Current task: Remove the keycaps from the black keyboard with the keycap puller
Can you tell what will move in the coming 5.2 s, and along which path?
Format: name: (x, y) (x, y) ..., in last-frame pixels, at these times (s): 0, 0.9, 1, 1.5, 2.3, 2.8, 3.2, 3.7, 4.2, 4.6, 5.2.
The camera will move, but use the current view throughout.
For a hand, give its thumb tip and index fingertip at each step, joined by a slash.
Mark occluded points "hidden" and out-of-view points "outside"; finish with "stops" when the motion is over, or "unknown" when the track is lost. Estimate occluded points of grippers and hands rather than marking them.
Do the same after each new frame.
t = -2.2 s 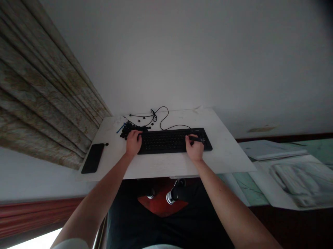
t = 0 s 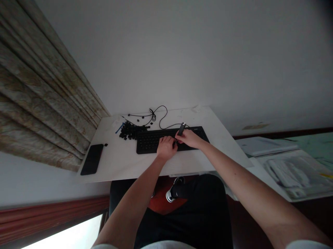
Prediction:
black keycap puller: (180, 132) (178, 134) (178, 134) (178, 135) (209, 139) (211, 137) (212, 137) (212, 137) (212, 138) (213, 137) (204, 133)
small black keycap: hidden hidden hidden hidden (173, 139) (150, 130) (133, 127) hidden hidden hidden hidden
left hand: (176, 145)/(175, 143) (179, 144)/(176, 139) (179, 144)/(176, 140) (179, 144)/(175, 141) (172, 141)/(175, 139) (150, 130)/(152, 129) (134, 128)/(135, 127) (125, 133)/(122, 130) (129, 134)/(128, 129) (180, 144)/(183, 141) (181, 144)/(183, 140)
right hand: (176, 138)/(176, 139) (174, 138)/(174, 141) (174, 139)/(174, 141) (174, 137)/(174, 140) (202, 135)/(201, 137) (204, 134)/(203, 136) (205, 134)/(204, 136) (204, 134)/(204, 136) (204, 134)/(204, 136) (206, 134)/(205, 136) (194, 133)/(194, 135)

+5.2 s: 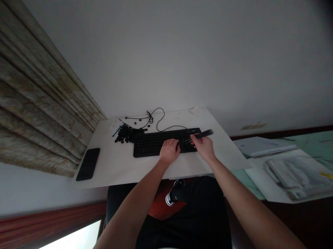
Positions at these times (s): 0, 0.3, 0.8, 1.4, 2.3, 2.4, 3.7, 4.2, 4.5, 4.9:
black keycap puller: (200, 136) (191, 133) (187, 133) (189, 135) (190, 133) (191, 133) (189, 134) (186, 136) (185, 126) (215, 134)
right hand: (191, 135)/(191, 137) (183, 137)/(185, 140) (181, 139)/(181, 141) (182, 138)/(183, 142) (182, 138)/(184, 138) (183, 137)/(185, 137) (180, 138)/(183, 139) (180, 139)/(181, 140) (178, 130)/(181, 131) (207, 132)/(205, 136)

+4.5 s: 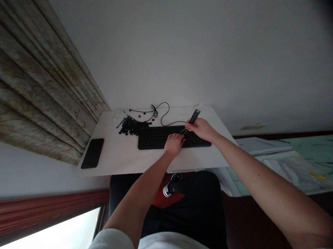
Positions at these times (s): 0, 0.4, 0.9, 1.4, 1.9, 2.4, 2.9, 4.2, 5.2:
black keycap puller: (191, 121) (220, 131) (220, 135) (219, 134) (220, 134) (230, 135) (178, 134) (184, 126) (225, 137)
small black keycap: hidden (180, 137) (171, 129) (140, 116) (143, 121) (158, 132) (167, 137) (157, 136) (142, 131)
left hand: (184, 140)/(184, 138) (179, 138)/(181, 137) (171, 130)/(173, 126) (140, 118)/(141, 116) (143, 122)/(142, 118) (157, 131)/(154, 128) (169, 141)/(166, 134) (157, 139)/(154, 133) (143, 133)/(141, 130)
right hand: (185, 125)/(187, 126) (212, 129)/(210, 132) (214, 132)/(210, 135) (213, 131)/(210, 136) (213, 132)/(210, 137) (221, 131)/(221, 132) (171, 140)/(168, 138) (175, 129)/(178, 131) (224, 133)/(216, 138)

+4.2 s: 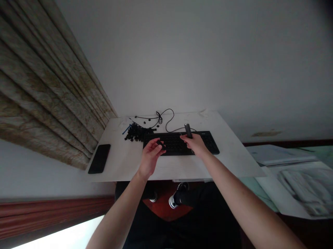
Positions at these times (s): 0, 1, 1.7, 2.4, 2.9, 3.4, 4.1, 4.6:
black keycap puller: (188, 133) (234, 145) (230, 143) (230, 143) (231, 143) (235, 144) (207, 136) (206, 137)
small black keycap: (161, 143) (147, 138) (150, 139) (142, 132) hidden hidden hidden hidden
left hand: (161, 146)/(158, 140) (147, 139)/(146, 136) (149, 138)/(148, 135) (144, 132)/(146, 130) (182, 148)/(187, 145) (188, 147)/(191, 145) (193, 150)/(191, 144) (196, 150)/(193, 144)
right hand: (180, 136)/(182, 138) (233, 141)/(224, 145) (228, 139)/(220, 145) (227, 139)/(219, 145) (230, 138)/(221, 144) (229, 138)/(224, 144) (198, 138)/(199, 140) (197, 139)/(199, 144)

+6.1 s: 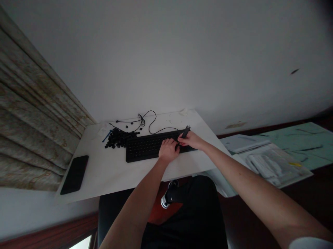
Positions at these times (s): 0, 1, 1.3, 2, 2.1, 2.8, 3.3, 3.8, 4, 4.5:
black keycap puller: (184, 135) (182, 137) (182, 137) (208, 134) (209, 139) (207, 138) (207, 139) (208, 138) (204, 136) (193, 136)
left hand: (178, 147)/(177, 146) (179, 147)/(178, 144) (179, 147)/(178, 144) (178, 144)/(177, 142) (177, 143)/(176, 141) (137, 130)/(138, 132) (171, 142)/(174, 139) (183, 148)/(183, 145) stops
right hand: (176, 141)/(178, 141) (177, 141)/(177, 144) (176, 142)/(177, 144) (198, 132)/(198, 134) (201, 135)/(200, 138) (199, 136)/(198, 140) (199, 136)/(198, 140) (199, 135)/(199, 138) (195, 134)/(196, 136) (185, 139)/(186, 141)

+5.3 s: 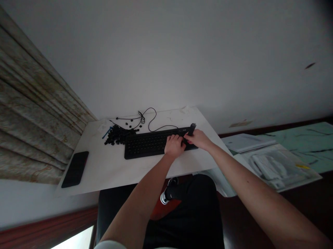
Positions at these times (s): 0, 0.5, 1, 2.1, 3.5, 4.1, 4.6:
black keycap puller: (190, 132) (188, 132) (189, 131) (209, 137) hidden (196, 131) (194, 131)
left hand: (183, 144)/(183, 143) (186, 144)/(184, 140) (187, 144)/(184, 141) (142, 130)/(145, 128) (188, 145)/(187, 140) (190, 144)/(187, 138) (188, 142)/(186, 141)
right hand: (183, 137)/(185, 138) (183, 137)/(184, 140) (183, 131)/(184, 135) (200, 135)/(199, 140) unknown

